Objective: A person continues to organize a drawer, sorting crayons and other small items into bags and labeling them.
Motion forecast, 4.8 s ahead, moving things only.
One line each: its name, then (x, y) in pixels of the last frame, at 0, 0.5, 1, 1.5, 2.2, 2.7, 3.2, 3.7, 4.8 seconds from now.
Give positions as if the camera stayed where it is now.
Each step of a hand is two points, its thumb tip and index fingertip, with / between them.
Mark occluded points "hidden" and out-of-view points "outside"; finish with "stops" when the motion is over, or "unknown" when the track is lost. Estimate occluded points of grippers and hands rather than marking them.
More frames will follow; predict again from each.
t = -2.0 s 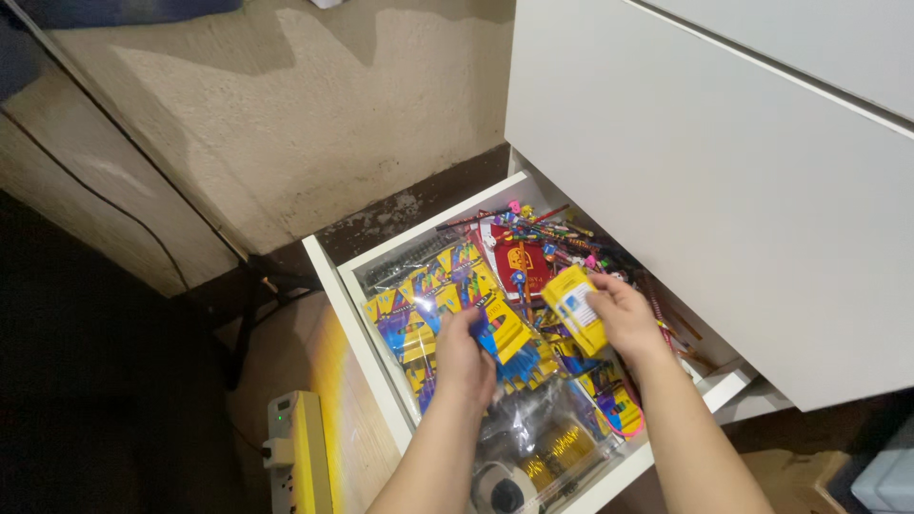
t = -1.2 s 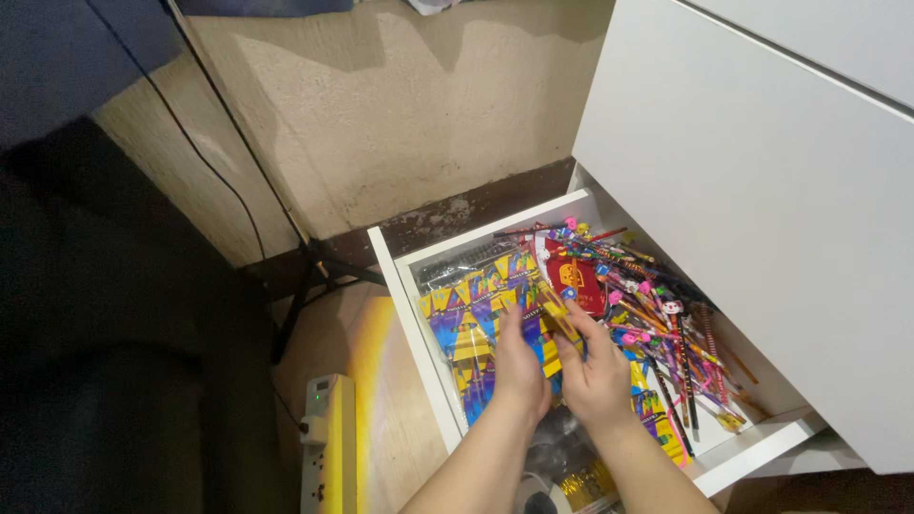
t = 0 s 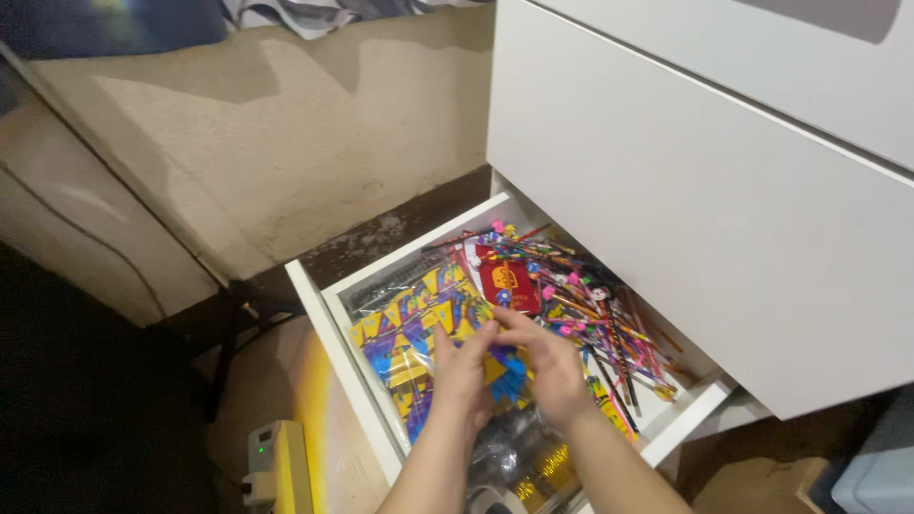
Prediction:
stack of yellow crayon boxes: (488, 357) (476, 341) (474, 347) (473, 348) (562, 378) outside outside (514, 479) (479, 390)
clear plastic bag of crayon boxes: (421, 343) (421, 343) (421, 343) (421, 343) (421, 343) (441, 386) (442, 386) (439, 375) (433, 388)
left hand: (492, 329)/(440, 333) (439, 334)/(459, 314) (433, 325)/(464, 311) (419, 335)/(457, 315) (600, 396)/(544, 361) (506, 492)/(508, 466) (500, 482)/(502, 464) (503, 467)/(498, 455) (507, 512)/(517, 470)
right hand: (537, 341)/(506, 329) (550, 382)/(544, 365) (547, 386)/(546, 379) (560, 356)/(571, 342) (585, 404)/(575, 370) outside/(651, 501) outside/(580, 505) (497, 464)/(481, 447) (473, 432)/(470, 403)

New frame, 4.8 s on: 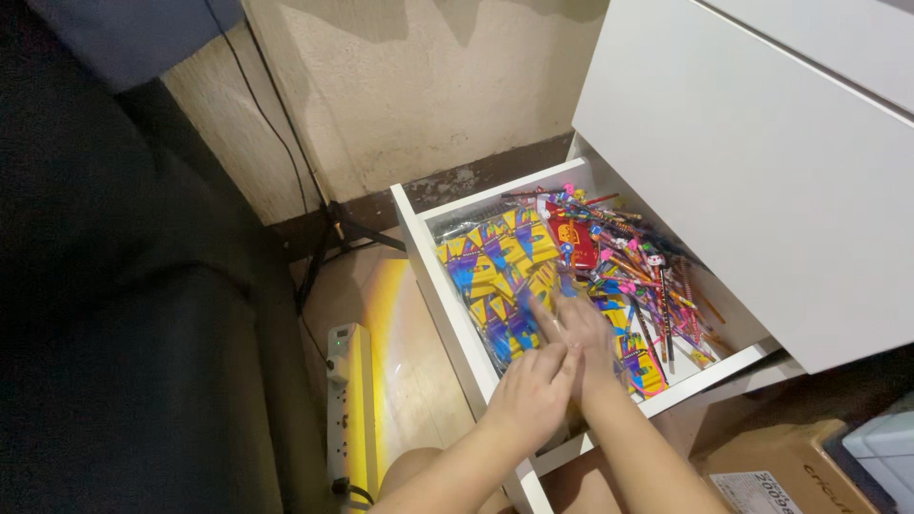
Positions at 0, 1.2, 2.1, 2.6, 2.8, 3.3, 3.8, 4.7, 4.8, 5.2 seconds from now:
stack of yellow crayon boxes: (636, 364) (636, 364) (629, 367) (625, 359) (625, 360) (621, 324) (555, 309) (556, 307) (560, 306) (547, 307)
clear plastic bag of crayon boxes: (511, 290) (518, 288) (512, 296) (503, 299) (504, 296) (513, 270) stops
few yellow crayon boxes: hidden hidden hidden hidden hidden hidden (620, 320) (653, 265) (624, 273) hidden
left hand: (563, 385)/(578, 353) (558, 391)/(582, 355) (543, 397)/(541, 390) (542, 405)/(532, 376) (545, 399)/(539, 380) (629, 308)/(606, 291) (559, 292)/(583, 290) (550, 282)/(569, 282) (551, 274)/(569, 280) (549, 291)/(556, 282)
right hand: (537, 333)/(537, 311) (523, 353)/(518, 320) (632, 359)/(622, 333) (636, 365)/(638, 340) (638, 359)/(632, 332) (640, 289)/(627, 275) (612, 354)/(619, 356) (663, 280)/(670, 259) (631, 295)/(642, 280) (614, 319)/(604, 317)

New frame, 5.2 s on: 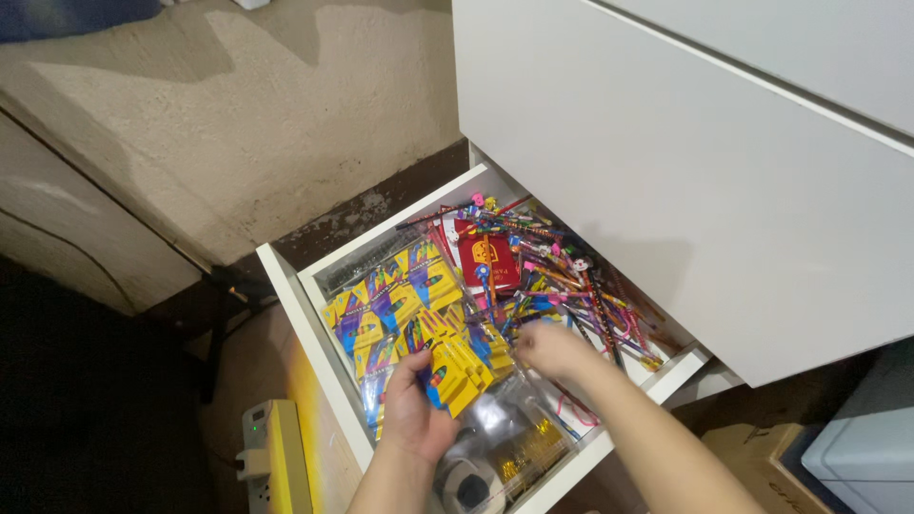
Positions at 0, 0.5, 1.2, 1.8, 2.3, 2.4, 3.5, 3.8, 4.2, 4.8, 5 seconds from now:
stack of yellow crayon boxes: (451, 364) (454, 365) (453, 363) (456, 364) (446, 363) (448, 366) (450, 377) (442, 376) stops
left hand: (433, 361)/(447, 340) (424, 361)/(440, 336) (416, 352)/(443, 339) (451, 362)/(450, 348) (408, 339)/(446, 332) (410, 340)/(446, 332) (427, 352)/(448, 340) (414, 354)/(441, 338) stops
right hand: (532, 359)/(524, 355) (543, 390)/(536, 381) (562, 314)/(555, 289) (529, 332)/(533, 334) (548, 389)/(540, 349) (551, 384)/(529, 352) (505, 316)/(507, 326) (541, 323)/(521, 300) (541, 315)/(525, 300) (535, 346)/(539, 317) (521, 361)/(529, 312)

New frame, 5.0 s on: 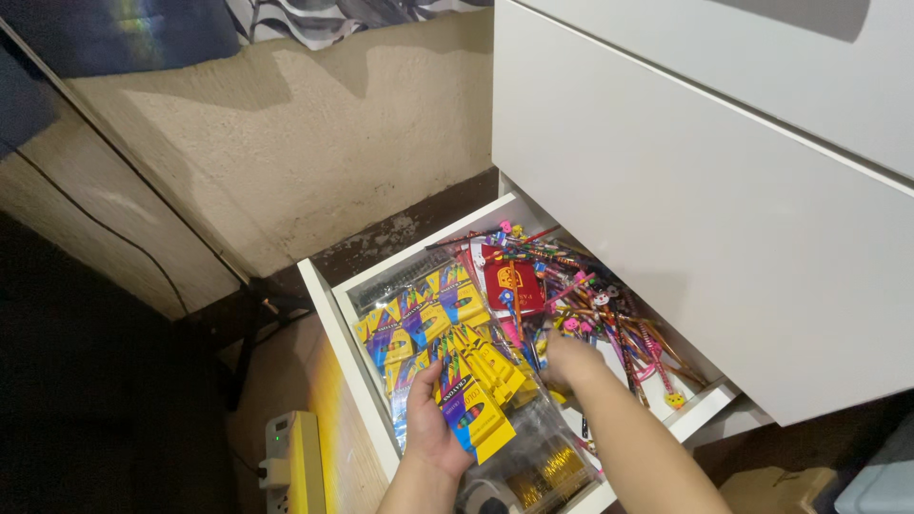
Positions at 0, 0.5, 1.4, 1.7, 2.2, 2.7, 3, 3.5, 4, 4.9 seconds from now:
yellow crayon box: (551, 366) (551, 366) (550, 369) (550, 369) (550, 369) (551, 364) (547, 363) (546, 361) (542, 360) (597, 389)
left hand: (443, 368)/(470, 357) (444, 368)/(470, 356) (433, 369)/(471, 364) (422, 366)/(482, 359) (446, 371)/(468, 359) (437, 374)/(460, 363) (436, 374)/(458, 364) (433, 377)/(452, 363) (433, 375)/(451, 363) (448, 374)/(472, 362)
right hand: (547, 387)/(556, 339) (555, 378)/(554, 347) (585, 338)/(611, 349) (562, 340)/(561, 291) (530, 319)/(521, 319) (561, 391)/(564, 350) (550, 409)/(559, 364) (552, 400)/(555, 348) (544, 405)/(544, 334) (608, 390)/(597, 358)

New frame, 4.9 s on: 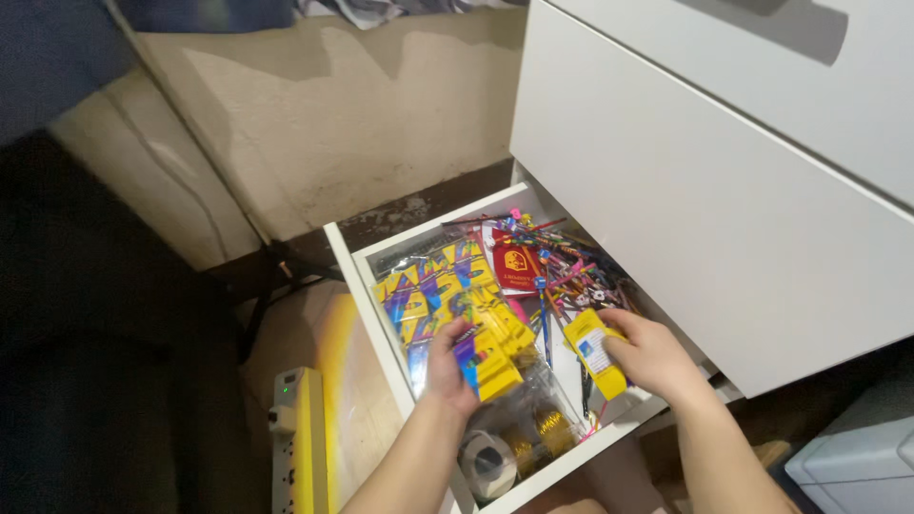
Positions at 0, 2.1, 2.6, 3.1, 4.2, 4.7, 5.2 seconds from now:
stack of yellow crayon boxes: (486, 347) hidden hidden (427, 407) outside outside outside
stack of red booklets: (516, 266) (548, 221) (535, 242) (523, 247) (526, 273) stops
right hand: (607, 351)/(599, 327) (555, 252)/(563, 259) (550, 281)/(558, 261) (540, 276)/(546, 257) outside outside outside

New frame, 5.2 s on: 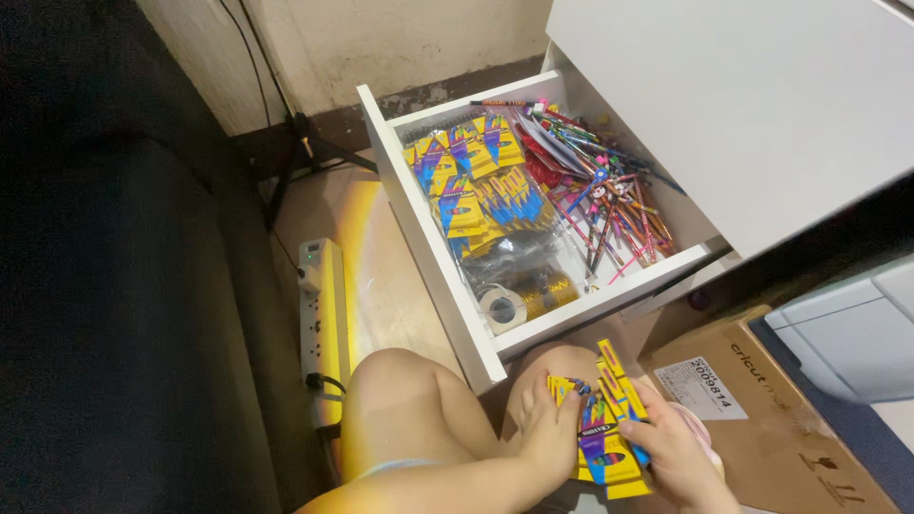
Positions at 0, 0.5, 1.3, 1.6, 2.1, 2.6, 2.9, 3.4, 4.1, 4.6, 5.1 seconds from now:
stack of yellow crayon boxes: (606, 428) (620, 419) (599, 306) (586, 301) (594, 306) (592, 309) (570, 314) (544, 278) (525, 214) (524, 201) (529, 207)
left hand: (569, 400)/(545, 378) (589, 411)/(536, 369) (562, 277)/(559, 247) (558, 277)/(561, 248) (578, 276)/(557, 232) (524, 283)/(554, 255) (537, 272)/(542, 264) (550, 254)/(557, 237) (552, 252)/(549, 242) (553, 254)/(556, 238) (552, 248)/(547, 250)
right hand: (617, 435)/(608, 394) (663, 412)/(645, 404) (656, 309)/(636, 316) (631, 306)/(629, 286) (610, 326)/(595, 297) (616, 327)/(598, 308) (589, 329)/(571, 320) (547, 267)/(544, 261) (540, 257)/(541, 241) (538, 244)/(536, 240) (546, 278)/(545, 270)

